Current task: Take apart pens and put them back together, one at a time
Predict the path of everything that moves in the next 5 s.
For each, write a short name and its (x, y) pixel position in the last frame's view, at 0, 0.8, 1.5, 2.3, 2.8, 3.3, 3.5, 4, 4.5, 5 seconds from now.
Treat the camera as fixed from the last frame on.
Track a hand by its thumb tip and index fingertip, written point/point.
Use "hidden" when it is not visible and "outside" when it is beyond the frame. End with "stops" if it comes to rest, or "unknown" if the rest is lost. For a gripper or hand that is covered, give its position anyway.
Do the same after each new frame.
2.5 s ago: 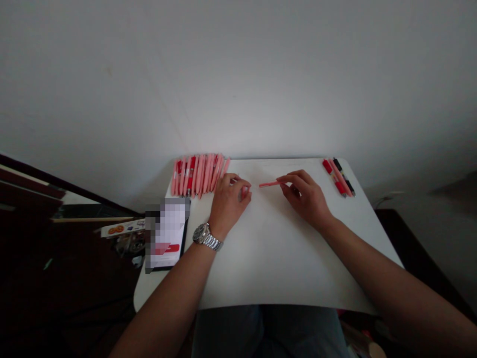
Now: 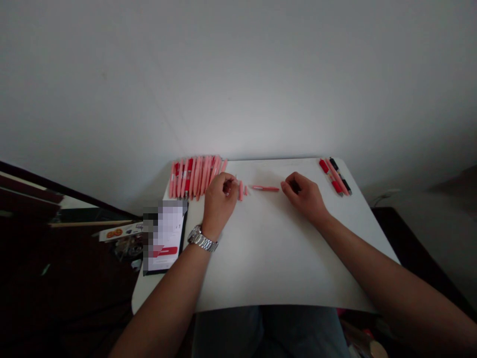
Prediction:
left hand: (235, 182)/(237, 183) (239, 184)/(240, 183) (250, 195)/(249, 186) (249, 196)/(250, 189) (249, 196)/(250, 188) (245, 187)/(246, 185) (242, 183)/(242, 182) (247, 184)/(247, 184) (248, 185)/(251, 183) (246, 184)/(250, 181)
right hand: (282, 184)/(288, 190) (278, 187)/(275, 183) (274, 189)/(271, 185) (277, 187)/(275, 183) (277, 187)/(276, 184) (276, 187)/(275, 184) (275, 188)/(274, 185) (274, 189)/(272, 187) stops

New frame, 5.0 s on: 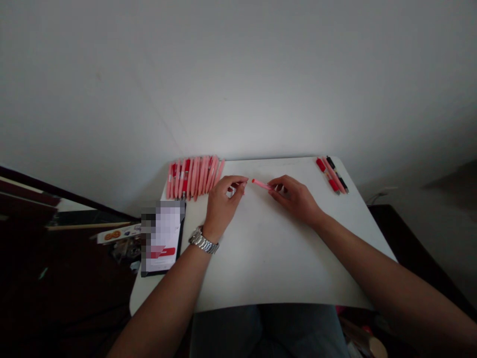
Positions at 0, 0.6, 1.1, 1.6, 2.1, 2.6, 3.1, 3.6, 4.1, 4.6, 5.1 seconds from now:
small translucent pen click piece: hidden (246, 192) (246, 192) (245, 191) (246, 189) (242, 180) (245, 179) (248, 181) (248, 183) hidden hidden
left hand: (244, 184)/(248, 181) (239, 186)/(243, 182) (243, 189)/(243, 186) (245, 193)/(243, 190) (245, 192)/(245, 191) (241, 183)/(242, 183) (244, 181)/(244, 180) (246, 184)/(248, 180) stops

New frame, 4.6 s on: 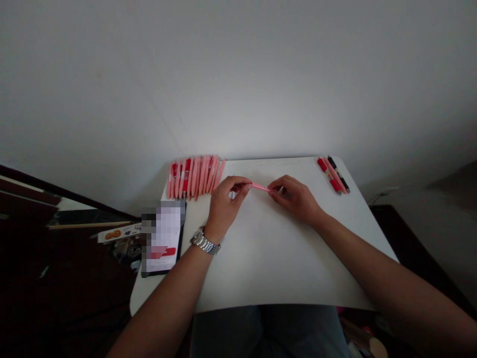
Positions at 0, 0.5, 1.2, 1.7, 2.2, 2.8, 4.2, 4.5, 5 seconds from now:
pink pen barrel: (262, 187) (264, 185) (281, 178) (277, 175) (282, 175) (278, 180) (280, 179) (282, 176) (278, 175)
left hand: (250, 186)/(251, 184) (248, 185)/(249, 182) (241, 182)/(244, 183) (241, 182)/(244, 183) (241, 182)/(244, 183) (242, 182)/(244, 183) (240, 182)/(244, 184) (240, 182)/(243, 184) (234, 182)/(237, 179)
right hand: (271, 193)/(269, 190) (271, 192)/(271, 189) (276, 187)/(280, 185) (276, 189)/(282, 166) (279, 185)/(286, 162) (277, 186)/(282, 173) (278, 185)/(284, 169) (280, 184)/(287, 167) (280, 184)/(280, 168)

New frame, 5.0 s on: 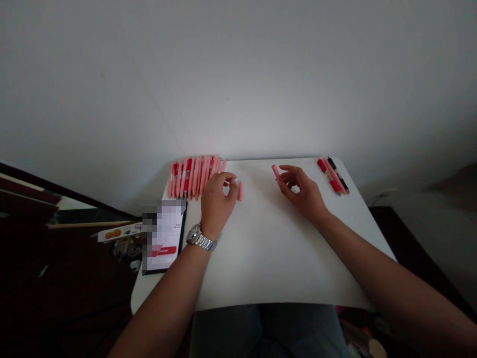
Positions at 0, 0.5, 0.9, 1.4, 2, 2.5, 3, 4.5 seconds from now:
pink pen barrel: (277, 175) (273, 180) (272, 180) (272, 181) (271, 181) (271, 182) (268, 189) (266, 189)
thin white ink refill: hidden (234, 185) (234, 185) (233, 185) (233, 186) (234, 180) (233, 177) (245, 179)
left hand: (234, 182)/(237, 178) (232, 187)/(233, 184) (234, 190)/(233, 190) (231, 190)/(229, 193) (232, 191)/(228, 196) (236, 182)/(233, 186) (238, 178)/(233, 180) (247, 181)/(246, 177)
right hand: (279, 184)/(280, 167) (277, 186)/(274, 180) (276, 187)/(273, 181) (276, 187)/(273, 181) (276, 187)/(272, 182) (275, 188)/(272, 183) (272, 195)/(267, 190) (272, 194)/(265, 190)

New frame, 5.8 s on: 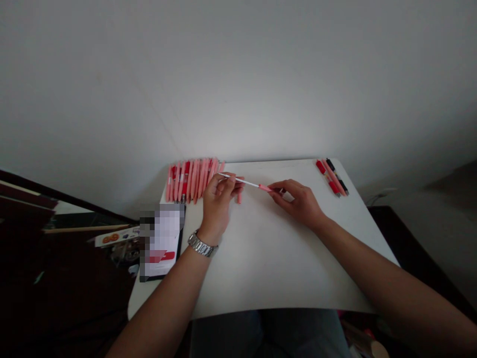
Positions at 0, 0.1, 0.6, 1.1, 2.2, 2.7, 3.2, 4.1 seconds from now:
pink pen barrel: (269, 190) (273, 185) (278, 181) stops
right hand: (271, 194)/(269, 190) (273, 191)/(273, 186) (277, 188)/(280, 172) (277, 187)/(280, 175) (277, 187)/(284, 177) (280, 185)/(288, 175) (277, 187)/(283, 176) (276, 189)/(278, 183)

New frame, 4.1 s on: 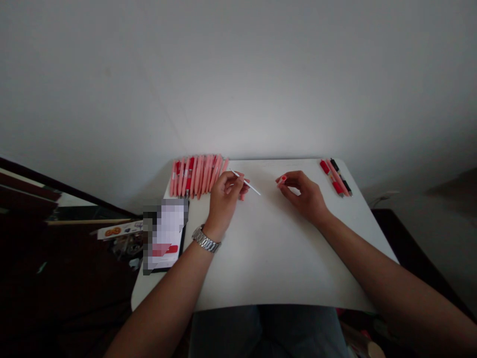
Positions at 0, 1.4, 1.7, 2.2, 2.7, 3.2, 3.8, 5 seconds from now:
pink pen barrel: (282, 181) (282, 183) (284, 179) (286, 177) (283, 180) (291, 174) (290, 175) (288, 177)
right hand: (280, 187)/(282, 180) (279, 189)/(282, 180) (281, 186)/(289, 171) (284, 181)/(292, 167) (282, 183)/(290, 173) (288, 179)/(297, 168) (287, 181)/(295, 169) (286, 182)/(293, 167)

